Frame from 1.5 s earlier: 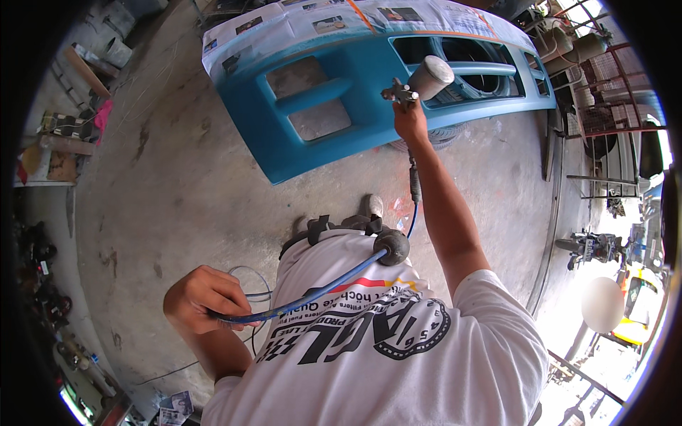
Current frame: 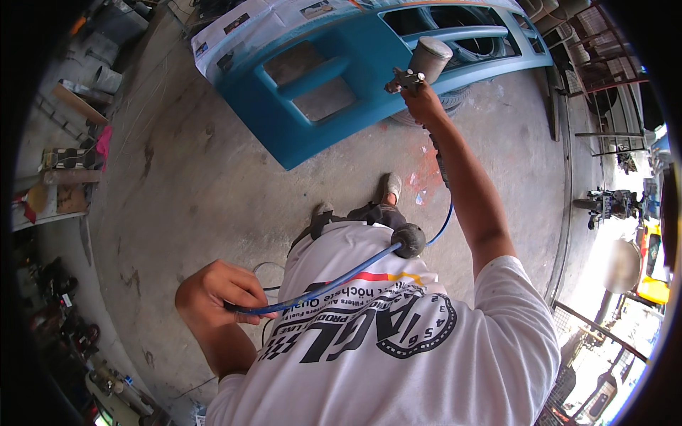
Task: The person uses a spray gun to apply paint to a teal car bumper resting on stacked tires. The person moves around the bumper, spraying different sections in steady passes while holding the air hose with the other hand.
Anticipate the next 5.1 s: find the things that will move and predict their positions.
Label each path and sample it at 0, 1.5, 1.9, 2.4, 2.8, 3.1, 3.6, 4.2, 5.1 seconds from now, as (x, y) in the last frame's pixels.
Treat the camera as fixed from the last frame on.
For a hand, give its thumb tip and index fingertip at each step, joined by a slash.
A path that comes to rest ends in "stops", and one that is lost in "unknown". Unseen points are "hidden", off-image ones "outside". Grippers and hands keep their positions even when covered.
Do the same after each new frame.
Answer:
silver spray gun with paint cup: (416, 75) (471, 119) (373, 163) (373, 173) (461, 141) (492, 123) (531, 101) (557, 82) (569, 68)
blue air hose with black ball filter: (339, 281) (425, 281) (356, 321) (357, 322) (446, 263) (500, 232) (540, 162) (572, 125) (569, 113)
left hand: (259, 328)/(271, 315) (373, 320)/(389, 307) (300, 348)/(312, 340) (307, 345)/(318, 337) (419, 283)/(427, 273) (483, 244)/(491, 236) (532, 161)/(535, 158) (572, 128)/(572, 125) (575, 119)/(574, 116)
right hand: (402, 90)/(406, 78) (457, 131)/(466, 121) (361, 186)/(366, 167) (362, 193)/(369, 177) (448, 152)/(455, 142) (482, 132)/(488, 124) (522, 105)/(527, 101) (552, 85)/(554, 83) (564, 66)/(563, 70)

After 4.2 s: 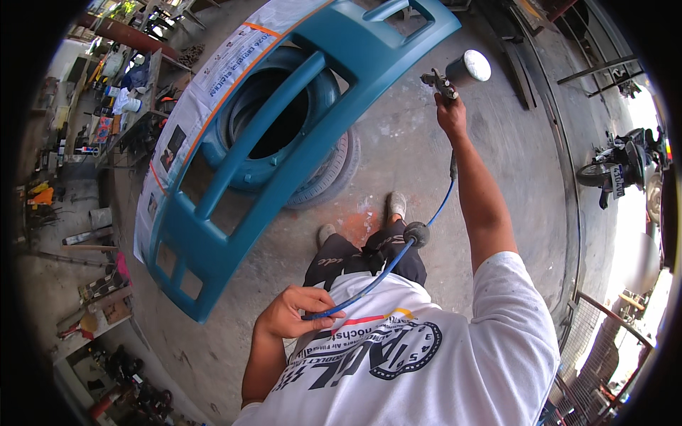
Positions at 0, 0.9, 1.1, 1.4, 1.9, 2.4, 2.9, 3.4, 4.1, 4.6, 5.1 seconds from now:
silver spray gun with paint cup: (449, 81) (484, 20) (471, 29) (415, 60) (267, 180) (214, 225) (280, 99) (341, 22) (220, 192) (232, 188) (246, 180)
blue air hose with black ball filter: (373, 284) (440, 186) (442, 223) (383, 322) (300, 394) (292, 397) (332, 375) (371, 337) (310, 371) (283, 383) (296, 367)
left hand: (332, 326)/(341, 314) (413, 240)/(418, 225) (397, 274)/(406, 260) (340, 352)/(352, 342) (286, 395)/(288, 391) (283, 398)/(283, 394) (308, 380)/(311, 374) (338, 357)/(342, 346) (299, 383)/(297, 374) (275, 393)/(274, 387) (285, 379)/(283, 370)
right hand: (436, 95)/(445, 85) (474, 23)/(477, 28) (462, 35)/(467, 45) (410, 70)/(419, 81) (266, 199)/(285, 197) (215, 238)/(229, 232) (277, 117)/(293, 117) (344, 48)/(348, 37) (224, 211)/(234, 204) (230, 211)/(238, 194) (245, 201)/(252, 189)

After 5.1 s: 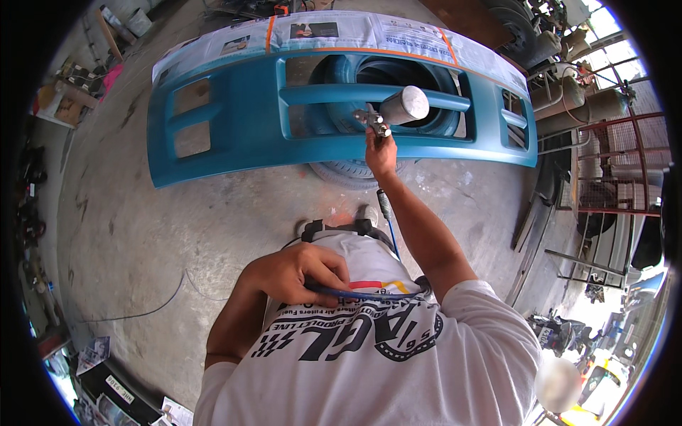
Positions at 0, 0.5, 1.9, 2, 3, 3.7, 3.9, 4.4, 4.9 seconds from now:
silver spray gun with paint cup: (385, 117) (476, 135) (457, 55) (444, 49) (441, 58) (486, 83) (489, 83) (454, 67) (369, 49)
blue air hose with black ball filter: (373, 297) (441, 272) (474, 249) (467, 247) (509, 214) (524, 213) (520, 203) (497, 206) (461, 209)
left hand: (331, 309)/(347, 296) (396, 287)/(413, 273) (423, 270)/(437, 256) (416, 270)/(431, 256) (469, 271)/(510, 255) (494, 252)/(536, 242) (484, 242)/(530, 229) (451, 252)/(500, 235) (413, 259)/(465, 239)
right hand: (369, 128)/(375, 127) (464, 138)/(468, 139) (448, 64)/(447, 68) (435, 59)/(436, 64) (424, 61)/(422, 65) (472, 88)/(483, 86) (474, 86)/(485, 85) (437, 74)/(444, 71) (352, 63)/(357, 59)

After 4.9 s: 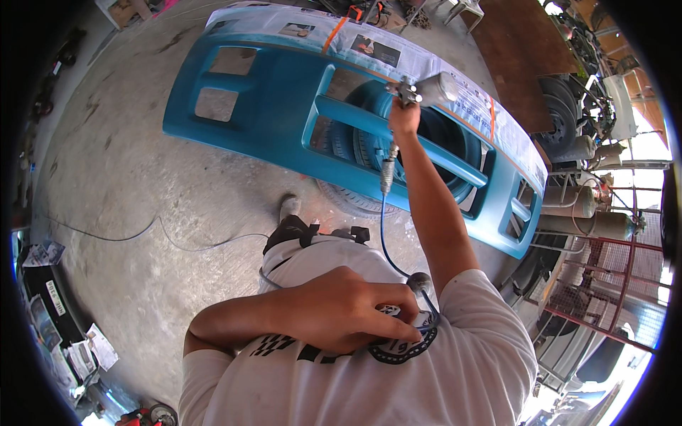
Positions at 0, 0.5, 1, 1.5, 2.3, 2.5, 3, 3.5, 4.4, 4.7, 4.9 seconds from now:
silver spray gun with paint cup: (416, 93) (400, 86) (391, 91) (481, 143) (547, 179) (555, 188) (565, 215) (560, 211) (541, 194) (557, 211) (561, 220)
blue air hose with black ball filter: (433, 309) (416, 305) (428, 320) (463, 354) (522, 308) (538, 299) (551, 293) (554, 303) (537, 321) (546, 317) (551, 315)
left hand: (373, 331)/(423, 338) (358, 326)/(405, 334) (365, 331)/(410, 344) (432, 342)/(464, 353) (501, 305)/(518, 302) (523, 299)/(536, 292) (548, 299)/(553, 290) (550, 302)/(557, 295) (521, 320)/(532, 314) (531, 318)/(540, 312) (537, 317)/(547, 312)
right hand: (394, 99)/(401, 98) (379, 90)/(387, 88) (372, 98)/(374, 101) (462, 153)/(470, 146) (538, 177)/(540, 177) (548, 188)/(549, 188) (559, 213)/(559, 215) (554, 209)/(552, 211) (532, 196)/(530, 197) (549, 212)/(548, 212) (554, 219)/(553, 221)

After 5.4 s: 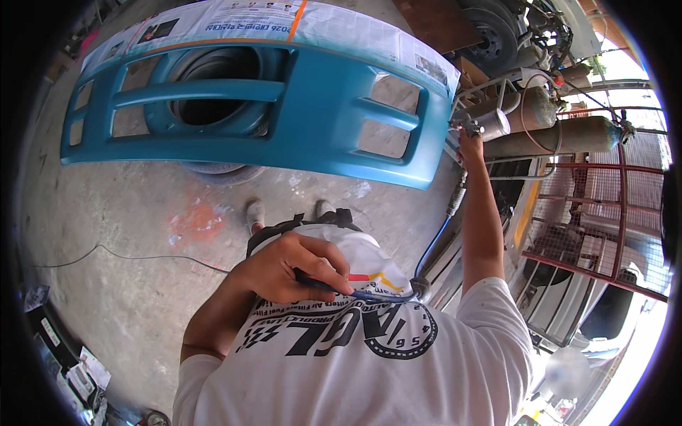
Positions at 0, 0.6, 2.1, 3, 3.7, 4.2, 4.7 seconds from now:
silver spray gun with paint cup: (475, 127) (358, 80) (430, 143) (423, 158) (477, 176) (380, 177) (331, 215)
blue air hose with black ball filter: (384, 298) (325, 303) (350, 315) (338, 335) (405, 333) (306, 323) (288, 322)
left hand: (333, 303)/(349, 292) (277, 305)/(293, 292) (297, 312)/(317, 302) (289, 326)/(307, 319) (360, 337)/(379, 327) (287, 315)/(298, 307) (301, 267)/(301, 267)
right hand: (460, 127)/(462, 130) (338, 92)/(341, 99) (410, 152)/(414, 159) (405, 166)/(409, 174) (461, 177)/(469, 178) (358, 189)/(364, 187) (309, 225)/(310, 232)

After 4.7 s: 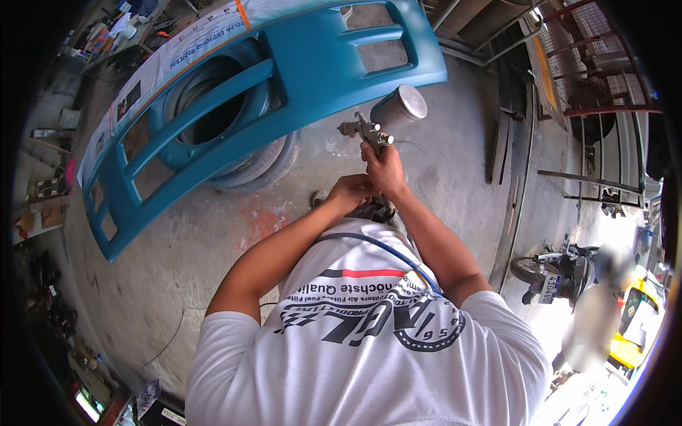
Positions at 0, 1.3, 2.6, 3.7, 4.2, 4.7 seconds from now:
silver spray gun with paint cup: (378, 125) (473, 126) (469, 16) (457, 178) (397, 193) (360, 199)
blue air hose with black ball filter: (392, 251) (533, 213) (536, 98) (425, 237) (356, 267) (346, 252)
left hand: (378, 189)/(378, 191) (504, 180)/(501, 180) (529, 97)/(527, 98) (658, 255)/(664, 244) (435, 218)/(427, 220) (448, 262)/(446, 263)
right hand: (364, 143)/(368, 151) (471, 140)/(468, 130) (467, 20)/(463, 22) (472, 187)/(459, 180) (415, 201)/(404, 196) (378, 211)/(369, 202)

